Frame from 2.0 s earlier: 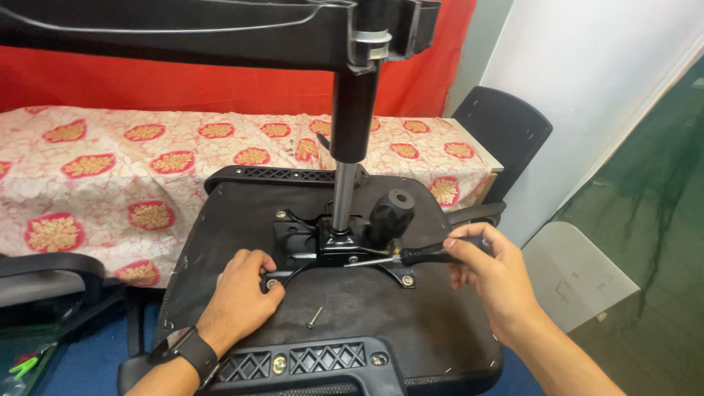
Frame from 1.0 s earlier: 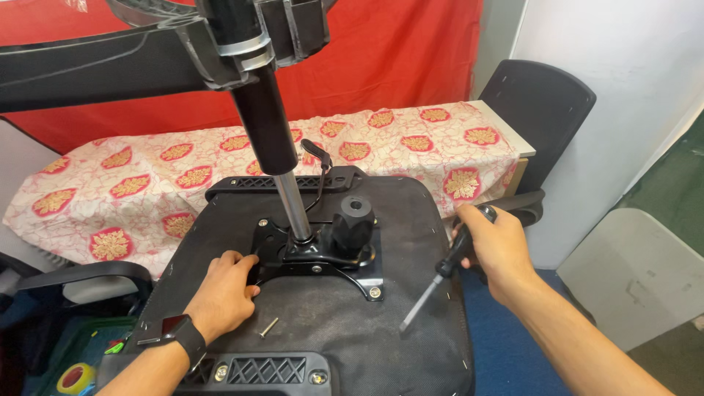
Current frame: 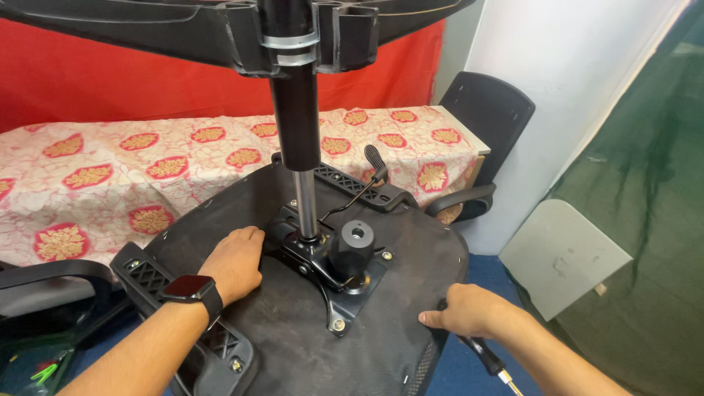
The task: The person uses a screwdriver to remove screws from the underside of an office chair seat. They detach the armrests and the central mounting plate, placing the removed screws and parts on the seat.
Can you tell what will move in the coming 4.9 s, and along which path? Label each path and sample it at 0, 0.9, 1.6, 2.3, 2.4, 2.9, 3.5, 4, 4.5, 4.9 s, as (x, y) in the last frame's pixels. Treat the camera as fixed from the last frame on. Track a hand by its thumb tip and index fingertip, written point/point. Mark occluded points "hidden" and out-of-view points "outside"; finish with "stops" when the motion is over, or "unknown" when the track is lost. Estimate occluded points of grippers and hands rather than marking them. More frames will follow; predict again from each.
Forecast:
black-handled screwdriver: (486, 358) (396, 240) (391, 242) (388, 240) (387, 242) (384, 242) (382, 244) (386, 240) (385, 243) (381, 244)
black office chair with exposed mounting plate: (311, 249) (287, 245) (303, 244) stops
silver mounting plate screw: (387, 255) (387, 255) (367, 285) (370, 284) (369, 285) (369, 285) (370, 285) stops
left hand: (251, 267)/(261, 234) (355, 312)/(353, 281) (364, 307)/(361, 283) (367, 307)/(363, 282) (367, 307)/(363, 281) (366, 308)/(362, 283) (366, 309)/(362, 285) (368, 310)/(366, 284) stops
right hand: (421, 321)/(460, 319) (402, 234)/(400, 210) (398, 238)/(393, 217) (377, 225)/(387, 204) (380, 224)/(395, 202) (375, 225)/(395, 206) (374, 227)/(386, 211) (381, 217)/(383, 201) (377, 220)/(393, 209) (376, 223)/(373, 209)

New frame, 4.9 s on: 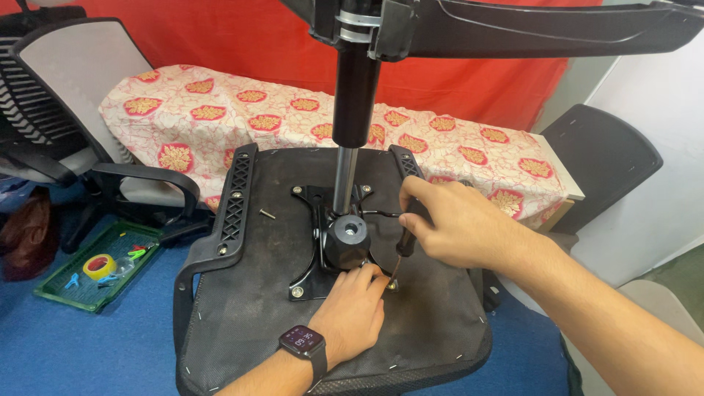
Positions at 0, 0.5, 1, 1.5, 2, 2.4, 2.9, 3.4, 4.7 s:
black-handled screwdriver: (406, 243) (407, 242) (414, 238) (416, 239) (417, 243) (407, 245) (408, 238) (405, 237) (433, 248)
right hand: (407, 220)/(410, 207) (400, 213)/(420, 203) (413, 213)/(422, 195) (405, 208)/(420, 194) (423, 230)/(420, 209) (402, 224)/(433, 209) (409, 217)/(414, 200) (403, 209)/(420, 187) (441, 230)/(463, 229)

